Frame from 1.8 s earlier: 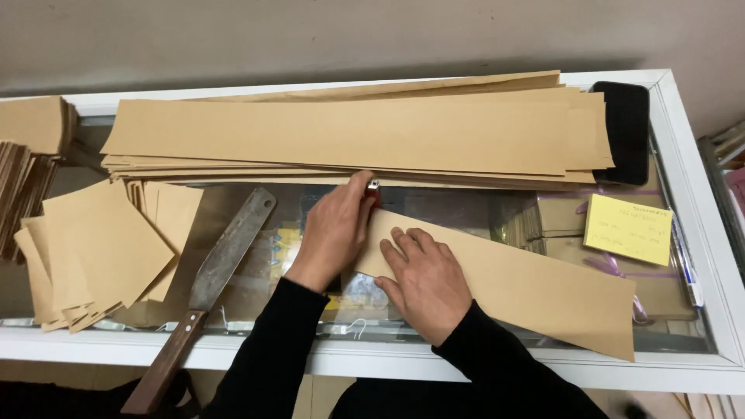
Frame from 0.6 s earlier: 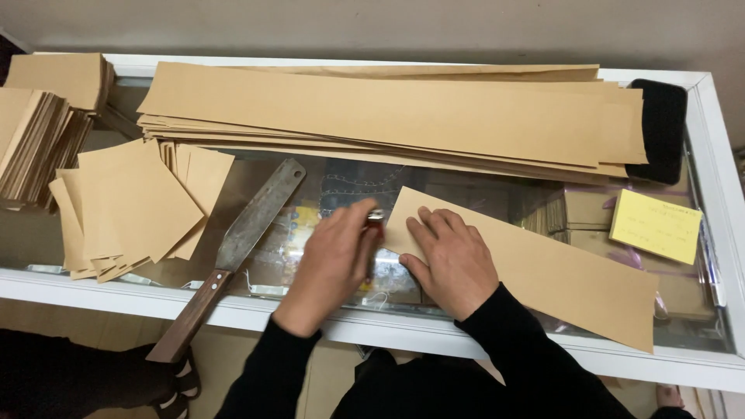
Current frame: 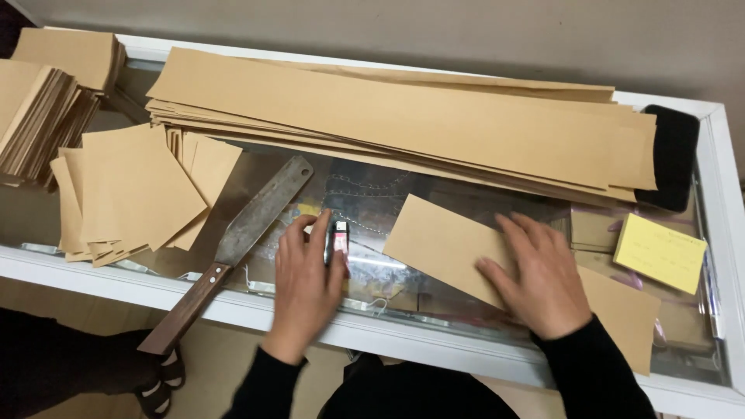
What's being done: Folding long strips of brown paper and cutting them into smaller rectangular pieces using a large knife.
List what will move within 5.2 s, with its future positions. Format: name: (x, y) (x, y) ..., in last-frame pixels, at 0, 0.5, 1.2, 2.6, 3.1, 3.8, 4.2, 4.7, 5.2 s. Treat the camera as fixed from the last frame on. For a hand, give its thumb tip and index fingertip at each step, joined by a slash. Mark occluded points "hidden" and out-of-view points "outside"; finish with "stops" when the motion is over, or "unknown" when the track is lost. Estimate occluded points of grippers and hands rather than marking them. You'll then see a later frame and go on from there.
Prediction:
red lighter: (340, 244) (356, 225) stops
large knife with wooden handle: (229, 251) (229, 251) (229, 251) (229, 251) (229, 251) (236, 246) (231, 248) (364, 242) (364, 244)
brown paper strip: (519, 279) (524, 290) (521, 295) (515, 318) (501, 334) (532, 300) (550, 290) (557, 294) (557, 295)
left hand: (338, 258)/(328, 212) (422, 244)/(399, 225) (447, 254)/(434, 243) (429, 269)/(402, 207) (414, 251)/(415, 252) (249, 267)/(211, 230) (241, 271)/(207, 229) (356, 269)/(343, 231) (357, 269)/(345, 229)
right hand: (481, 262)/(498, 217) (476, 277)/(499, 239) (482, 288)/(499, 246) (490, 294)/(495, 244) (456, 289)/(450, 291) (522, 250)/(509, 266) (544, 236)/(529, 251) (554, 240)/(536, 251) (555, 243)/(538, 254)

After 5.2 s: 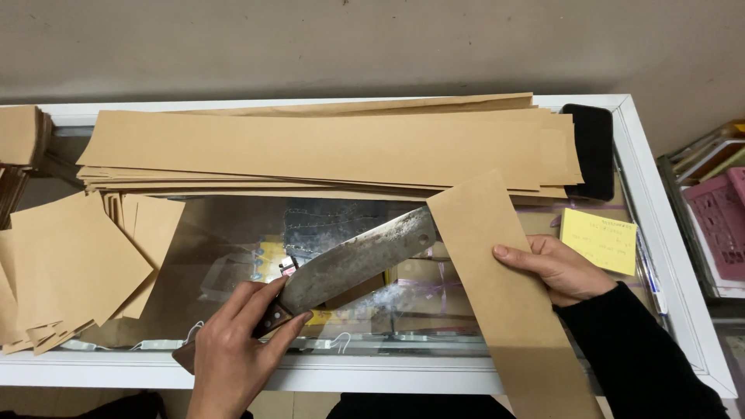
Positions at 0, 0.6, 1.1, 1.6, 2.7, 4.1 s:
large knife with wooden handle: (309, 289) (305, 290) (359, 273) (364, 269) (342, 285) (356, 279)
brown paper strip: (509, 303) (505, 301) (475, 311) (470, 310) (475, 307) (491, 326)
left hand: (305, 315)/(286, 278) (302, 316)/(284, 279) (362, 298)/(339, 265) (365, 293)/(344, 259) (346, 312)/(325, 275) (357, 302)/(339, 264)
right hand: (498, 252)/(486, 264) (494, 253)/(481, 261) (453, 273)/(448, 284) (448, 274)/(442, 286) (455, 270)/(447, 281) (471, 288)/(465, 299)

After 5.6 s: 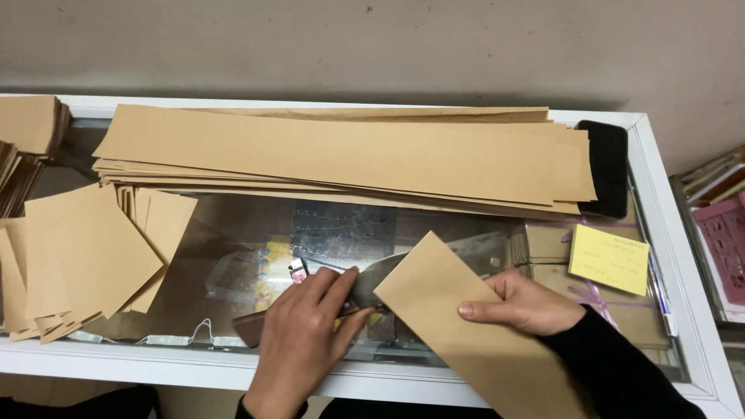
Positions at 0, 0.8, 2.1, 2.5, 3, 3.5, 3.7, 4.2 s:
large knife with wooden handle: (372, 286) (261, 264) (193, 265) stops
brown paper strip: (487, 347) (499, 335) (418, 312) (300, 279) (371, 284) stops
left hand: (371, 308)/(354, 271) (276, 293)/(242, 264) (362, 307)/(362, 306) (228, 286)/(232, 324) (360, 322)/(356, 277) (399, 331)/(378, 279) (399, 329)/(381, 279) (332, 309)/(323, 267)
right hand: (464, 314)/(455, 320) (469, 299)/(467, 310) (385, 270)/(381, 270) (428, 312)/(426, 314) (426, 277)/(430, 295) (420, 277)/(427, 294) (423, 280)/(430, 294) (426, 280)/(439, 295)

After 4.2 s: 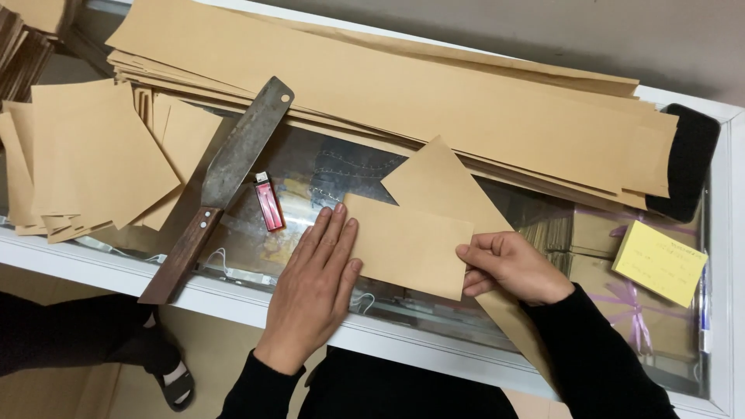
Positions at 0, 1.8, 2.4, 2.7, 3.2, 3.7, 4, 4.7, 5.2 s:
red lighter: (268, 201) (268, 201) (268, 201) (268, 201) (268, 201) (297, 204) (322, 214) (331, 179) (306, 244)
brown paper strip: (405, 248) (383, 226) (371, 202) (367, 213) (371, 226) (378, 237) (391, 232) stops
left hand: (358, 265)/(354, 218) (377, 279)/(383, 229) (347, 284)/(343, 215) (346, 258)/(343, 205) (263, 196)/(242, 194) (303, 213)/(297, 195) (327, 227)/(329, 204) (332, 189)/(332, 176) (316, 250)/(317, 244)

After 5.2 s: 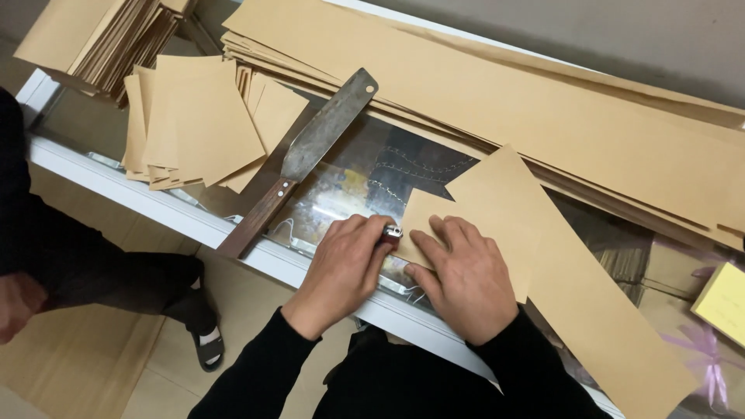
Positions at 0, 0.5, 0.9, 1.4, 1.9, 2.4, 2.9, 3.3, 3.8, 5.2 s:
red lighter: (390, 235) (378, 261) (349, 269) (351, 260) (360, 261) stops
large knife with wooden handle: (299, 164) (299, 164) (299, 164) (299, 164) (299, 164) (298, 169) (312, 183) (355, 234) (357, 234) (409, 223)
brown paper strip: (466, 242) (465, 247) (452, 247) (469, 246) (450, 271) (494, 249) (523, 241) (548, 240) (547, 241) (507, 254)
brown paper strip: (568, 285) (568, 285) (568, 285) (592, 320) (603, 354) stops
left hand: (390, 244)/(392, 239) (390, 249)/(396, 228) (363, 265)/(359, 217) (355, 252)/(341, 210) (391, 252)/(390, 263) (303, 205)/(271, 169) (309, 212)/(288, 163) (347, 264)/(328, 227) (349, 264)/(332, 229) (403, 251)/(383, 215)
right hand: (407, 267)/(416, 236) (413, 274)/(415, 239) (457, 264)/(459, 219) (482, 254)/(502, 219) (481, 292)/(458, 269) (494, 264)/(479, 263) (527, 255)/(513, 259) (553, 253)/(537, 257) (549, 254)/(532, 259) (512, 270)/(500, 271)

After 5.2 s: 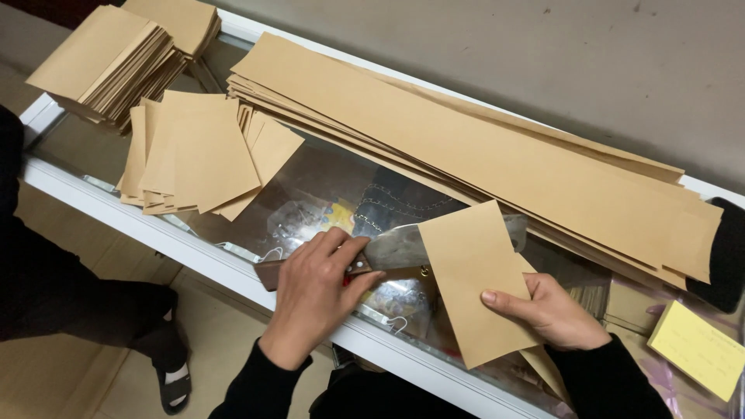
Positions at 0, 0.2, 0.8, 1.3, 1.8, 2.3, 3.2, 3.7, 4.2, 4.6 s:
large knife with wooden handle: (390, 251) (370, 252) (398, 247) (358, 247) (398, 253) (369, 258) (370, 265) (404, 272) (355, 251) (306, 209)
brown paper strip: (480, 283) (489, 281) (467, 281) (488, 280) (458, 290) (478, 298) (476, 316) (462, 322) (473, 325) (466, 301)
left hand: (384, 276)/(366, 242) (363, 276)/(347, 243) (395, 274)/(376, 239) (352, 273)/(336, 235) (388, 275)/(374, 242) (362, 283)/(347, 246) (359, 289)/(346, 250) (388, 297)/(378, 261) (348, 275)/(332, 241) (307, 239)/(284, 209)
right hand: (484, 297)/(473, 299) (494, 293)/(482, 295) (471, 293)/(459, 295) (492, 293)/(481, 296) (469, 302)/(456, 302) (485, 312)/(471, 307) (486, 326)/(473, 321) (473, 335)/(455, 322) (482, 336)/(470, 331) (476, 321)/(462, 314)

